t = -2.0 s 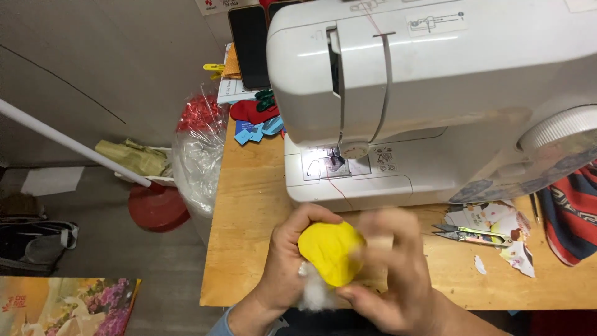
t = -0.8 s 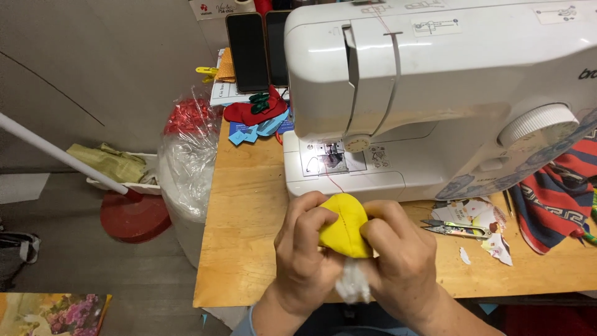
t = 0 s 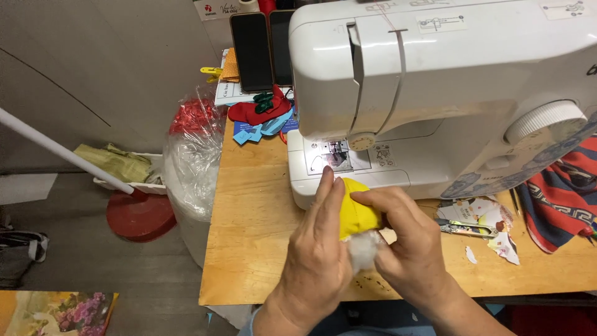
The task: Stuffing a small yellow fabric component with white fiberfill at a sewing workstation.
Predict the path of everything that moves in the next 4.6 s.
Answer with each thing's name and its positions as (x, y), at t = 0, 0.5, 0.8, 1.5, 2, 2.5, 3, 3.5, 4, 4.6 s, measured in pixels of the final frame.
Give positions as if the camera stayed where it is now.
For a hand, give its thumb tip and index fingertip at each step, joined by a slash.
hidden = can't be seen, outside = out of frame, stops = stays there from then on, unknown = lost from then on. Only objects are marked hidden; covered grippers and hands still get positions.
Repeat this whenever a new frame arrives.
yellow fabric pouch: (356, 209) (360, 202) (342, 211) (365, 202) (339, 211) (361, 228) (377, 229) (377, 237) (381, 251) (373, 221)
white fiberfill wad: (362, 250) (364, 236) (365, 236) (368, 235) (337, 241) (357, 233) (361, 237) (365, 240) (370, 251) hidden
left hand: (336, 235)/(338, 183) (352, 228)/(359, 183) (335, 216)/(341, 189) (356, 230)/(352, 182) (339, 218)/(325, 194) (354, 229)/(351, 223) (363, 257)/(370, 235) (352, 236)/(354, 228) (374, 232)/(359, 227) (365, 240)/(360, 229)
right hand: (371, 227)/(359, 197) (370, 223)/(383, 192) (356, 235)/(352, 208) (361, 224)/(377, 187) (329, 252)/(333, 188) (344, 245)/(352, 192) (355, 249)/(363, 196) (352, 254)/(363, 203) (362, 277)/(352, 226) (380, 233)/(375, 187)

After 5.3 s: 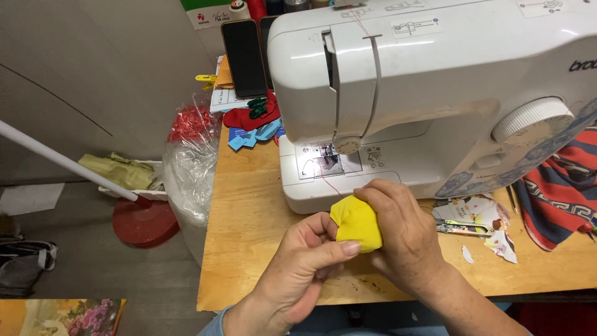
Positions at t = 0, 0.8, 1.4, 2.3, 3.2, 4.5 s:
yellow fabric pouch: (356, 224) (367, 236) (364, 241) (363, 243) (363, 239) (360, 249)
white fiberfill wad: hidden (354, 232) hidden hidden hidden (342, 238)
left hand: (357, 246)/(331, 241) (336, 247)/(345, 237) (348, 257)/(344, 259) (351, 261)/(351, 250) (348, 239)/(339, 214) (343, 252)/(333, 249)
right hand: (372, 227)/(364, 191) (359, 269)/(347, 211) (347, 283)/(337, 212) (353, 284)/(335, 227) (350, 278)/(336, 220) (374, 256)/(336, 221)

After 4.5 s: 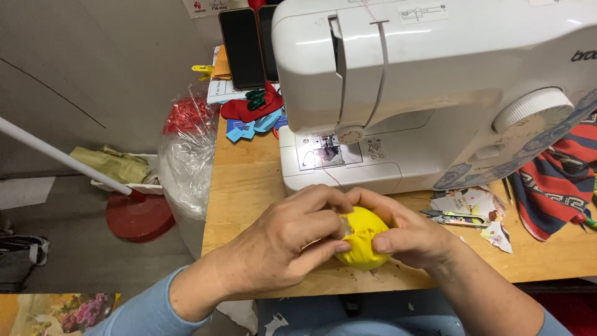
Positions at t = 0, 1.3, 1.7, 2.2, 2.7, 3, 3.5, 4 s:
yellow fabric pouch: (364, 238) (369, 221) (368, 223) (363, 222) (370, 221) (380, 225) (372, 234) (372, 240)
white fiberfill wad: (346, 227) hidden (352, 235) (347, 235) (364, 226) (373, 221) (363, 217) (364, 231)
left hand: (347, 241)/(338, 238) (363, 262)/(351, 223) (364, 256)/(359, 228) (366, 257)/(374, 217) (375, 245)/(379, 219) (367, 253)/(371, 220) (350, 231)/(360, 207) (353, 250)/(367, 229)
right hand: (378, 245)/(338, 212) (359, 244)/(347, 196) (349, 254)/(356, 180) (348, 226)/(378, 202) (360, 236)/(399, 195) (359, 255)/(379, 185) (369, 279)/(349, 193) (364, 269)/(348, 211)

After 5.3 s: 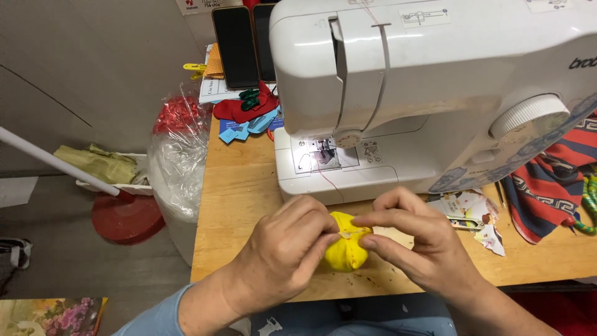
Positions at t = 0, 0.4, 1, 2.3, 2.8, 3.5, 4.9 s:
yellow fabric pouch: (347, 242) (341, 239) (341, 254) (341, 249) (339, 242) (328, 250) (334, 251)
left hand: (333, 231)/(328, 234) (334, 233)/(331, 236) (336, 247)/(336, 248) (352, 284)/(335, 220) (352, 258)/(337, 223) (348, 248)/(340, 230) (347, 254)/(346, 236)
right hand: (363, 244)/(354, 222) (349, 231)/(346, 231) (347, 246)/(349, 247) (363, 239)/(363, 237) (367, 227)/(370, 228) (351, 239)/(350, 238) (357, 245)/(363, 242)

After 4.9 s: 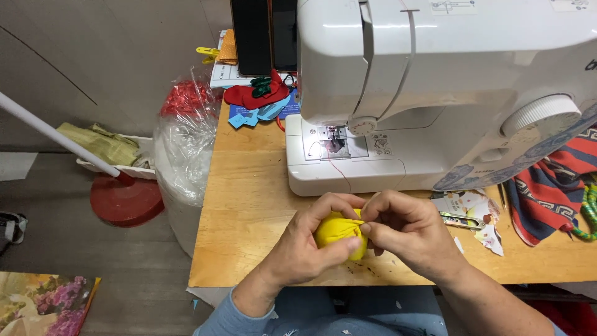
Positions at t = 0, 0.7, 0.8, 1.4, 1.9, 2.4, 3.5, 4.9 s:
yellow fabric pouch: (340, 234) (342, 243) (341, 245) (354, 244) (352, 246) (338, 233) (353, 215) (369, 256)
left hand: (355, 237)/(355, 220) (361, 261)/(363, 226) (358, 256)/(361, 234) (385, 291)/(375, 228) (380, 265)/(373, 228) (356, 236)/(349, 214) (329, 265)/(328, 192) (403, 295)/(316, 213)
right hand: (363, 230)/(369, 228) (375, 254)/(372, 251) (374, 250)/(373, 248) (382, 234)/(384, 231) (376, 231)/(382, 229) (361, 219)/(365, 215) (378, 208)/(375, 202) (374, 203)/(361, 196)

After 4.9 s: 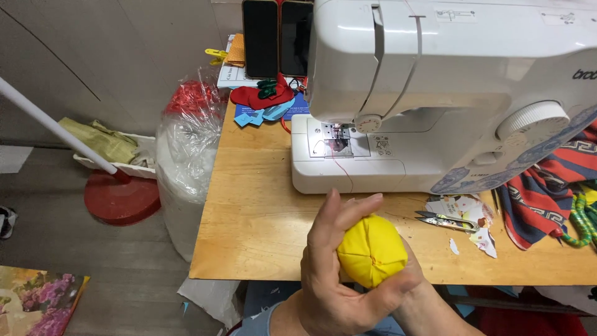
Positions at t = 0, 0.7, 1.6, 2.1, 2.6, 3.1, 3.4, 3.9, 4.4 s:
yellow fabric pouch: (371, 251) (357, 240) (350, 238) (355, 215) (367, 225) (350, 229) (337, 223) (333, 222) (341, 222)
left hand: (411, 275)/(332, 193) (379, 241)/(325, 184) (283, 211)/(328, 189) (279, 198)/(330, 184) (301, 201)/(345, 192) (364, 248)/(352, 198) (349, 248)/(328, 198) (314, 220)/(312, 200) (257, 79)/(256, 83)
right hand: (375, 205)/(362, 198) (364, 216)/(352, 205) (383, 229)/(382, 226) (377, 218)/(379, 219) (386, 211)/(389, 212) (367, 217)/(360, 214) (356, 243)/(355, 216) (328, 255)/(334, 203) (334, 247)/(345, 199)

